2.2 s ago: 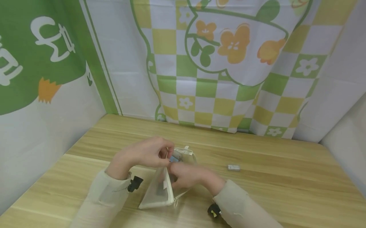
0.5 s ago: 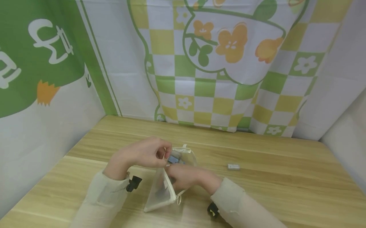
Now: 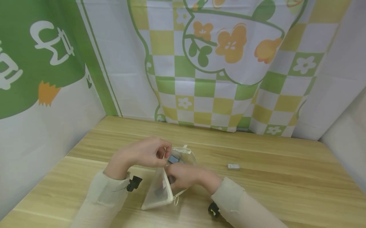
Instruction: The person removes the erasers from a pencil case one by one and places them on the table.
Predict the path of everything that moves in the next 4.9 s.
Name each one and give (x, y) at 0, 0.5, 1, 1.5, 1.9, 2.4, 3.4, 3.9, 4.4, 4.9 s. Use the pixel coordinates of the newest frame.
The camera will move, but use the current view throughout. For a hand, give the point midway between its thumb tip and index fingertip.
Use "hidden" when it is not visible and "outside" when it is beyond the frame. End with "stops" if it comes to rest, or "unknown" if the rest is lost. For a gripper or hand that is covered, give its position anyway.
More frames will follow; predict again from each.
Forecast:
black eraser: (171, 179) (171, 179) (171, 178) (170, 178) (170, 180) (173, 182) (182, 182) (188, 180) (193, 177) (199, 176)
right hand: (160, 186) (161, 185) (162, 183) (163, 181) (163, 181) (167, 181) (177, 180) (183, 178) (187, 177) (194, 175)

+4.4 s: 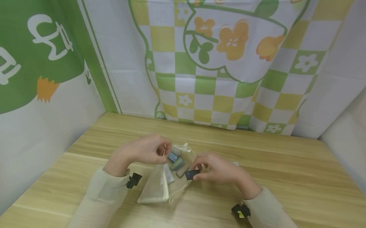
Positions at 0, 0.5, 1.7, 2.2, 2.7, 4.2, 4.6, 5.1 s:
black eraser: (193, 174) (199, 173) (212, 171) (215, 171) (218, 171) (220, 174) stops
right hand: (187, 174) (193, 173) (206, 171) (209, 170) (212, 170) (214, 174) (214, 174) (214, 169)

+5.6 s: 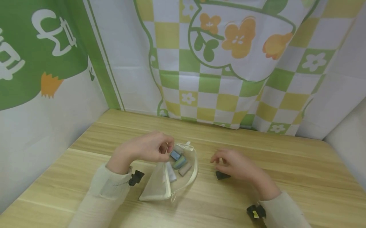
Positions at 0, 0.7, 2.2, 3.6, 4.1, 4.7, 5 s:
right hand: (208, 164) (192, 165) (178, 171) stops

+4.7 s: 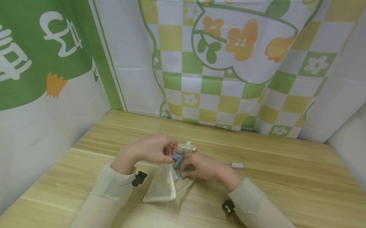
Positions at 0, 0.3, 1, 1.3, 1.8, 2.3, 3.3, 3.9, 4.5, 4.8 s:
gray-beige eraser: (185, 174) (185, 173) (183, 173) (183, 172) (184, 173) (187, 173) (197, 173) (200, 175) (209, 174) (212, 174)
right hand: (180, 171) (180, 170) (178, 170) (178, 169) (179, 170) (181, 171) (189, 172) (192, 172) (201, 172) (204, 172)

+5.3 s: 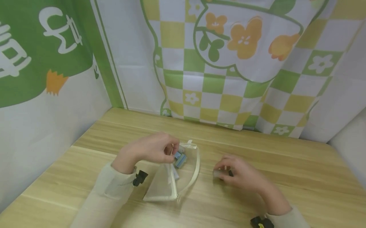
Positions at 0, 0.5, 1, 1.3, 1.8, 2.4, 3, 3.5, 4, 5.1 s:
gray-beige eraser: (220, 174) (224, 173) (228, 171) (231, 171) (235, 169) (238, 170) (241, 170) (241, 171) (241, 173) (241, 176)
right hand: (211, 173) (216, 171) (220, 170) (222, 169) (227, 168) (231, 168) (232, 168) (233, 168) (232, 171) (232, 174)

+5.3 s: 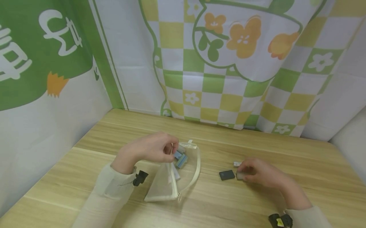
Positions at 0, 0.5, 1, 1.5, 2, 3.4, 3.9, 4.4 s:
right hand: (233, 174) (233, 175) (234, 174) (232, 170) (224, 166) (203, 162) (198, 161) (192, 160)

